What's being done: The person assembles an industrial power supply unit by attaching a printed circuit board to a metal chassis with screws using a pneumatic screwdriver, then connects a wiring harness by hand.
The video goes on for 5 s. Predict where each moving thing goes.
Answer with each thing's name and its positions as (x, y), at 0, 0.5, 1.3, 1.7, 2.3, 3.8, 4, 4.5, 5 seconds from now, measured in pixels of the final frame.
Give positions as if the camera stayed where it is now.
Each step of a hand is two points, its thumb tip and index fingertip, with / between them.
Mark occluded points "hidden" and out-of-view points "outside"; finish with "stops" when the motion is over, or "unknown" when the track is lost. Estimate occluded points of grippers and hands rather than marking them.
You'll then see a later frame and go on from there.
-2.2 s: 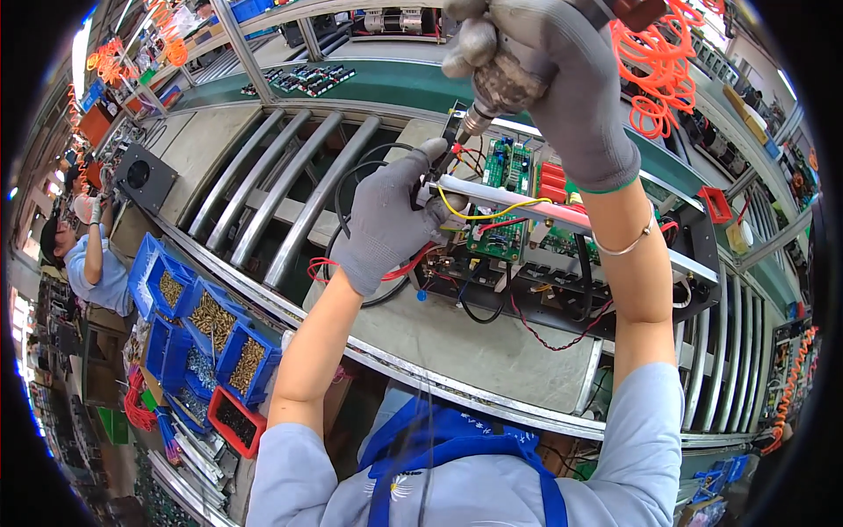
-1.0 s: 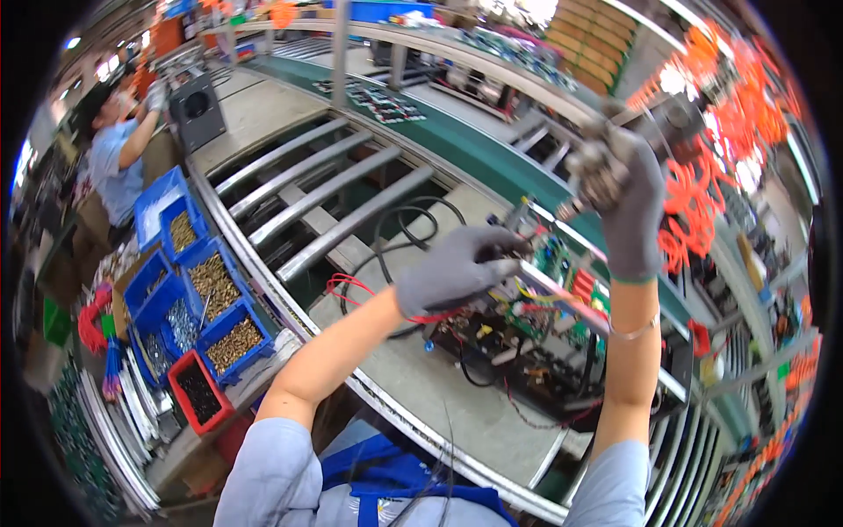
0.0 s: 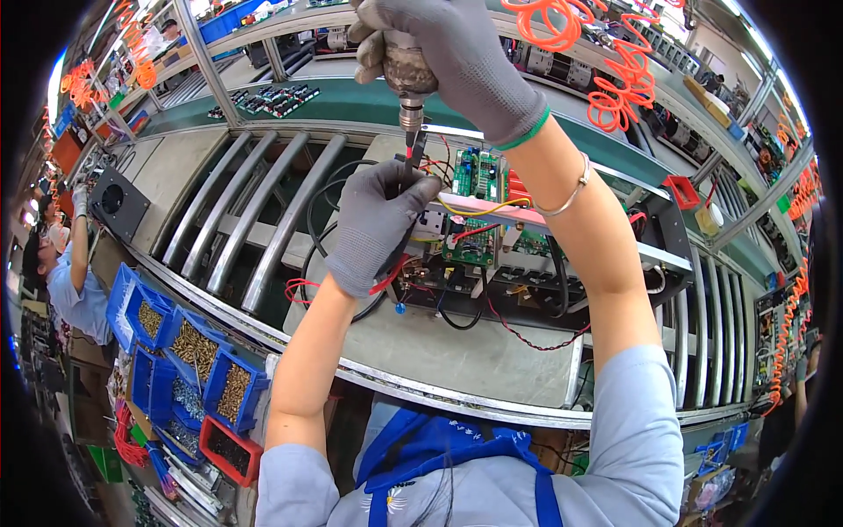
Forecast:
pneumatic screwdriver: (410, 55) (588, 112) (684, 458) (691, 445) (751, 429) (752, 199) (746, 207) (743, 205) (734, 214)
left hand: (433, 185)/(430, 188) (359, 281)/(371, 253) (557, 352)/(556, 365) (569, 346)/(574, 362) (687, 303)/(671, 318) (652, 259)/(671, 202) (662, 252)/(665, 218) (669, 265)/(660, 244) (670, 268)/(661, 244)
right hand: (372, 8)/(364, 25) (622, 0)/outside (679, 462)/(717, 429) (682, 451)/(719, 416) unknown

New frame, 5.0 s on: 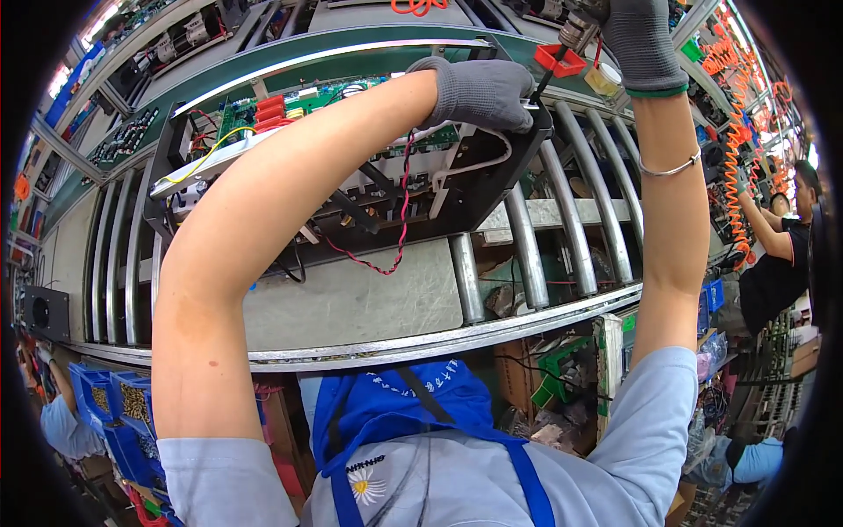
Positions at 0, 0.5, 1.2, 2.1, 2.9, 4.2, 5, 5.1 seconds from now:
pneumatic screwdriver: (584, 18) outside (400, 384) (414, 366) (488, 361) (554, 307) (530, 308) (531, 308)
left hand: (529, 126)/(512, 103) (519, 107)/(513, 42) (362, 357)/(363, 335) (153, 443)/(153, 441) (131, 435)/(132, 430) (472, 97)/(483, 89) (479, 99)/(486, 93) (479, 102)/(486, 95)
right hand: outside outside (399, 367)/(377, 372) (422, 379)/(398, 355) (508, 381)/(469, 314) (577, 311)/(531, 263) (586, 303)/(487, 248) (588, 304)/(491, 247)

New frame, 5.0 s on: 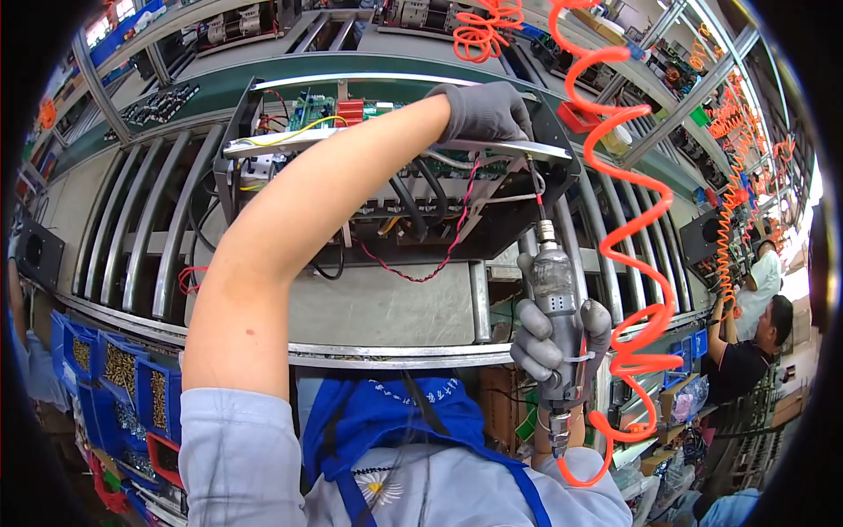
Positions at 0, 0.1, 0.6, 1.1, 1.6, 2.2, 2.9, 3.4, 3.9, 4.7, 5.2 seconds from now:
left hand: (523, 145)/(528, 142) (523, 147)/(527, 143) (510, 148)/(520, 148) (511, 148)/(523, 145) (511, 148)/(526, 148) (513, 145)/(521, 144) (542, 145)/(505, 141) (543, 139)/(501, 143) (496, 151)/(496, 151) (504, 155)/(513, 153) (506, 155)/(510, 153)
right hand: (600, 306)/(525, 261) (601, 307)/(527, 261) (594, 302)/(538, 276) (594, 303)/(532, 267) (589, 295)/(538, 272) (586, 298)/(534, 271) (593, 300)/(527, 263) (589, 296)/(534, 280) (585, 300)/(539, 278) (591, 309)/(527, 266) (589, 307)/(531, 268)

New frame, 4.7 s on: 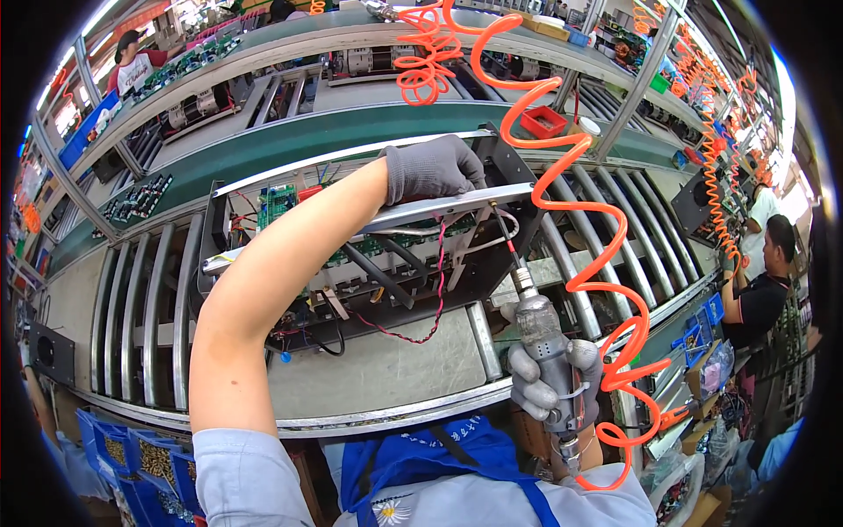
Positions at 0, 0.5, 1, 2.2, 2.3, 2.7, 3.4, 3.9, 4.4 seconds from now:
left hand: (470, 202)/(480, 196) (472, 202)/(476, 197) (469, 197)/(473, 195) (488, 202)/(482, 193) (489, 202)/(482, 194) (491, 185)/(484, 189) (480, 178)/(470, 192) (482, 183)/(471, 188) (489, 185)/(478, 190)
right hand: (582, 343)/(513, 314) (581, 341)/(517, 314) (580, 341)/(517, 311) (575, 342)/(526, 324) stops

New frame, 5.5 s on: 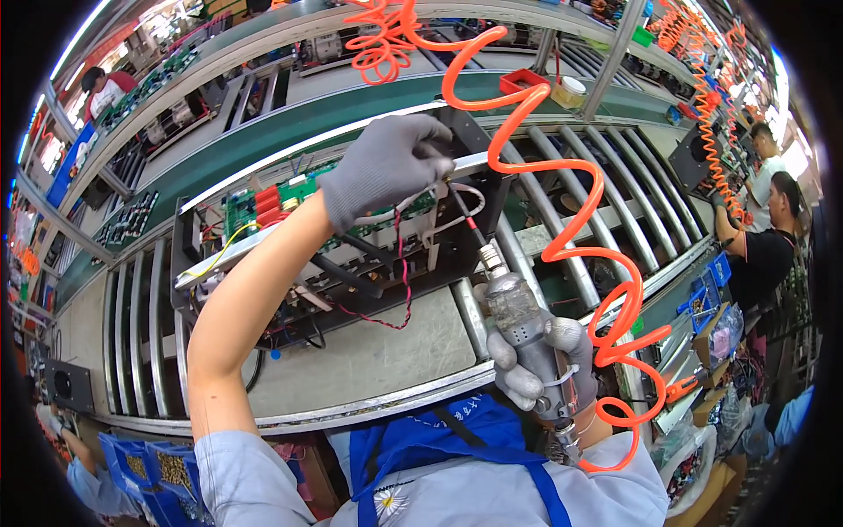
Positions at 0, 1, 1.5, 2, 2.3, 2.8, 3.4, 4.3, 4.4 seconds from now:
pneumatic screwdriver: (526, 335) (515, 336) (436, 417) (374, 418) (366, 411) (356, 401) (336, 415) (319, 420) (320, 420)
left hand: (439, 165)/(446, 143) (434, 141)/(433, 133) (160, 242)/(174, 212) (237, 219)/(259, 204) (248, 204)/(269, 192) (264, 224)/(284, 208) (267, 226)/(282, 207) (261, 232)/(280, 208) (260, 233)/(280, 209)
right hand: (558, 320)/(498, 300) (545, 304)/(492, 321) (442, 430)/(402, 380) (363, 429)/(347, 382) (353, 422)/(341, 370) (348, 406)/(335, 363) (371, 378)/(285, 368) (329, 384)/(301, 409) (330, 383)/(302, 410)

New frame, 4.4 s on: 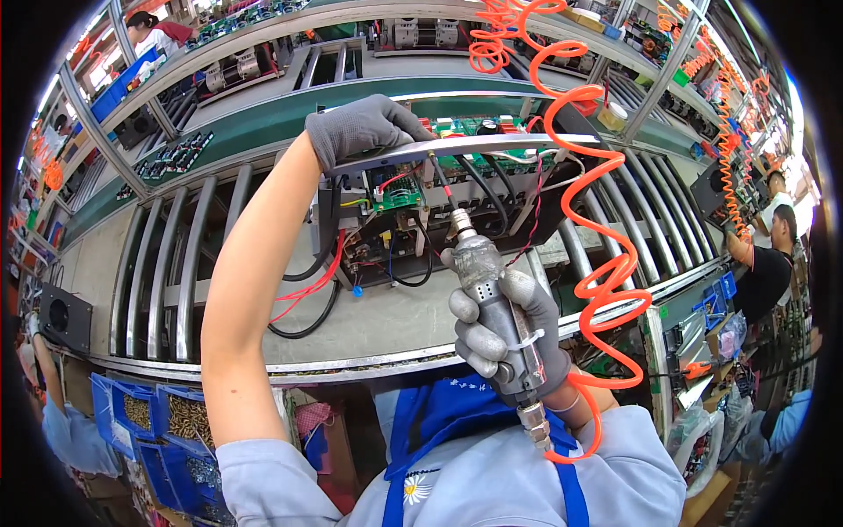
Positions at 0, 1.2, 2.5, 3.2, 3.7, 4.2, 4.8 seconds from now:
pneumatic screwdriver: (493, 306) (633, 320) hidden hidden hidden hidden hidden
black power supply chassis with circuit boards: (456, 191) (456, 191) (438, 189) (446, 183) (439, 182) (437, 180) (382, 187)
red wire harness: (312, 287) (312, 287) (325, 308) (296, 289) (450, 271) (424, 303) (351, 308)
gray pallet board: (395, 308) (395, 308) (395, 308) (413, 296) (406, 299) (410, 298) (354, 313)
black power cable: (307, 274) (307, 274) (307, 274) (307, 274) (307, 274) (313, 231) (244, 261)
left hand: (413, 152)/(428, 139) (247, 181)/(236, 162) (336, 303)/(326, 301) (287, 302)/(279, 296) (469, 299)/(459, 285) (321, 212)/(315, 213) (364, 319)/(353, 312)
right hand: (514, 265)/(473, 297) (634, 309)/(627, 307) (484, 165)/(479, 128) (502, 142)/(515, 126) (500, 139)/(514, 124) (493, 157)/(515, 139) (389, 164)/(423, 147)

